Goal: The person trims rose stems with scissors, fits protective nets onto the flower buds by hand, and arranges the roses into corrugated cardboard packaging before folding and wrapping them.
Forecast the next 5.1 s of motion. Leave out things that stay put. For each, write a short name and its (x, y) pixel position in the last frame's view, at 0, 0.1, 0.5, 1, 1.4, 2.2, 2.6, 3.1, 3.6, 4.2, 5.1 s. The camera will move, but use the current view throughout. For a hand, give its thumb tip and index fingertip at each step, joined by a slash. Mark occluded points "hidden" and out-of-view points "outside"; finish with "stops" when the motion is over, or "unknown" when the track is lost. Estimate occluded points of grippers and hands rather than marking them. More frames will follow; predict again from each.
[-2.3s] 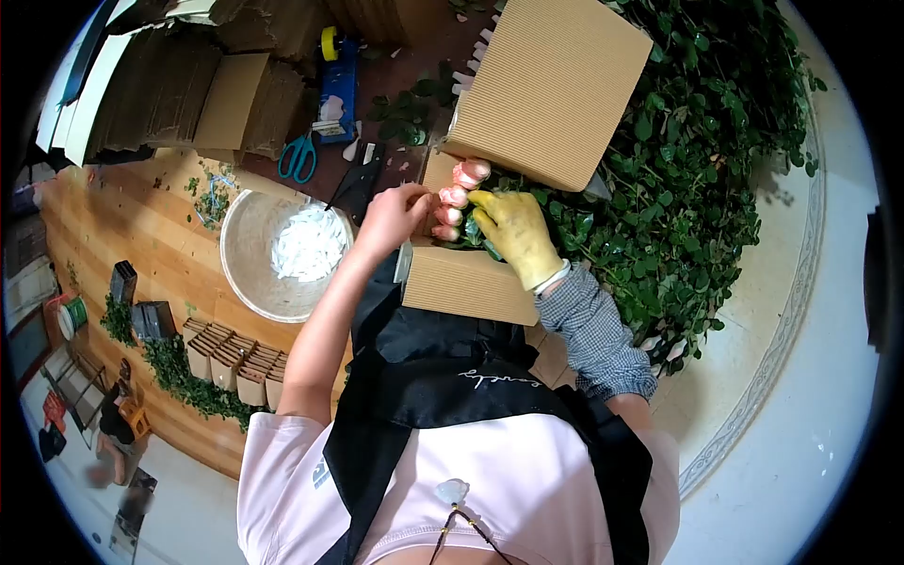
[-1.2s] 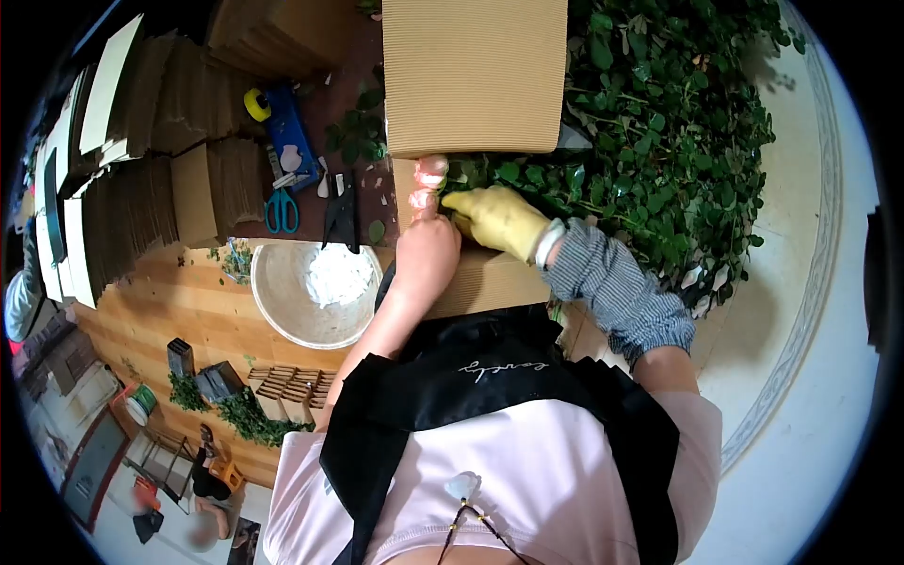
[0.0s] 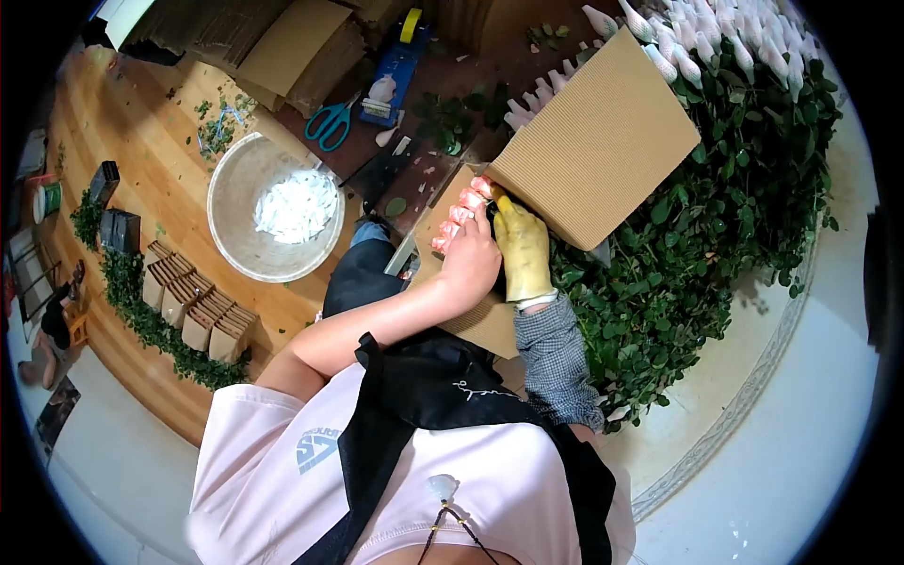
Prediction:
large corrugated cardboard wrapping sheet: (579, 155) (579, 155) (579, 155) (524, 289) (459, 288) (450, 307) (440, 302) (472, 259) (476, 279) (454, 281) (462, 287)
small cardboard divider piece: (292, 45) (292, 45) (292, 45) (292, 45) (292, 45) (462, 239) (464, 229) (452, 214) (475, 209) (473, 196) (470, 189)
bunch of pink roses with bare buds: (469, 215) (468, 212) (477, 211) (452, 223) hidden hidden hidden hidden hidden hidden hidden
leafy rose with white netted bud: hidden hidden hidden (645, 247) (645, 247) (645, 247) (645, 247) (645, 247) (645, 247) (611, 319) (529, 296)
left hand: (479, 254)/(472, 237) (478, 253)/(470, 239) (481, 255)/(475, 243) (481, 249)/(475, 235) (318, 84)/(296, 59) (463, 217)/(457, 221) (470, 224)/(447, 208) (486, 323)/(470, 310) (479, 254)/(472, 243) (471, 249)/(482, 229) (472, 265)/(484, 248)
right hand: (497, 214)/(498, 203) (492, 213)/(496, 208) (594, 227)/(624, 205) (556, 255)/(543, 220) (472, 254)/(496, 204) (476, 255)/(493, 210) (473, 264)/(494, 205) (469, 242)/(480, 203) (633, 270)/(643, 248) (628, 320)/(632, 311) (580, 285)/(589, 280)

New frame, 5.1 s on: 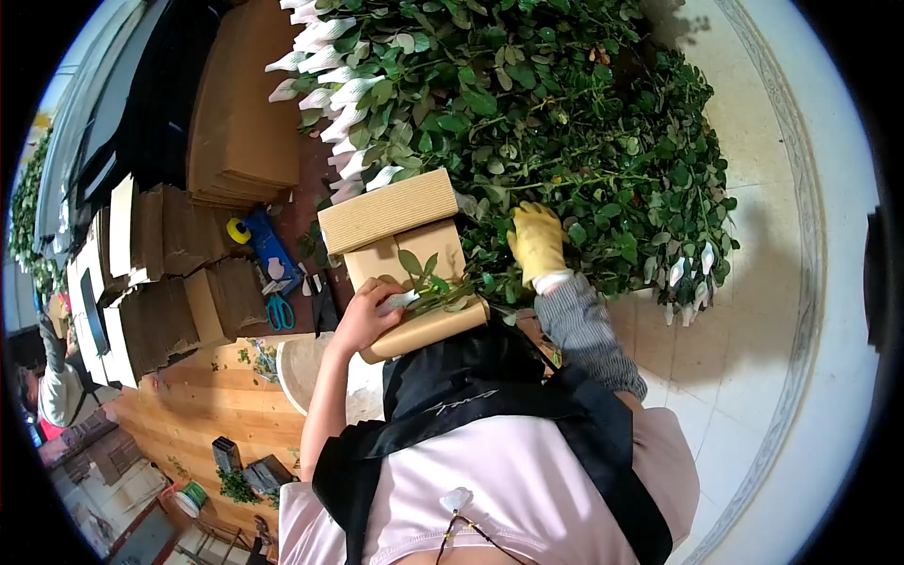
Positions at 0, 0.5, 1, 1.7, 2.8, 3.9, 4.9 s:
leafy rose with white netted bud: (554, 215) (571, 171) (465, 261) (474, 258) (464, 265) (465, 268) (466, 256)
left hand: (399, 311)/(399, 291) (393, 310)/(395, 288) (393, 307)/(387, 283) (392, 302)/(398, 283) (395, 311)/(393, 270) (399, 311)/(395, 300) (395, 309)/(389, 272)
right hand: (513, 222)/(515, 211) (571, 219)/(568, 202) (517, 258)/(497, 247) (535, 263)/(522, 257) (492, 275)/(481, 239) (483, 275)/(482, 246) (492, 251)/(490, 223)

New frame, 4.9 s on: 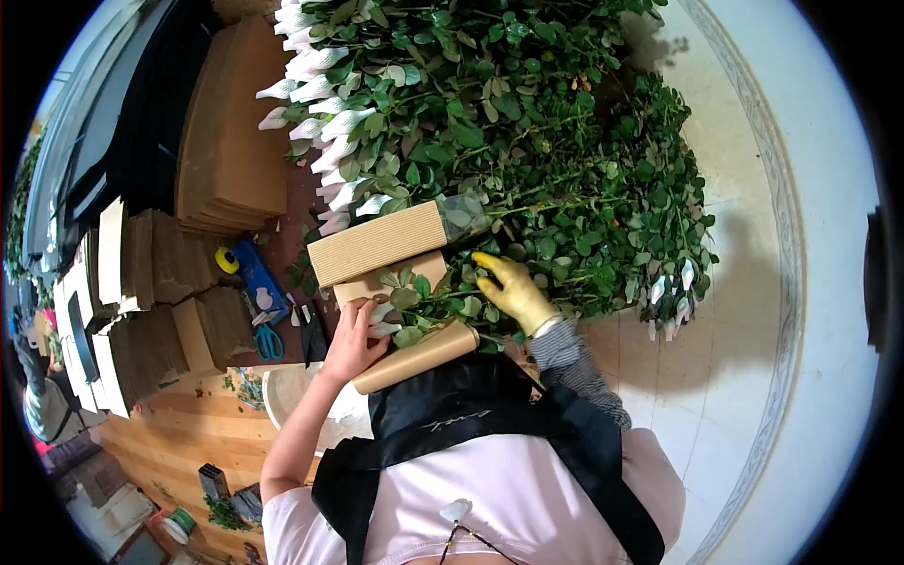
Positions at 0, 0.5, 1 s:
leafy rose with white netted bud: hidden (468, 130) (475, 219)
right hand: (480, 281)/(477, 253) (481, 148)/(480, 153) (536, 240)/(529, 220)

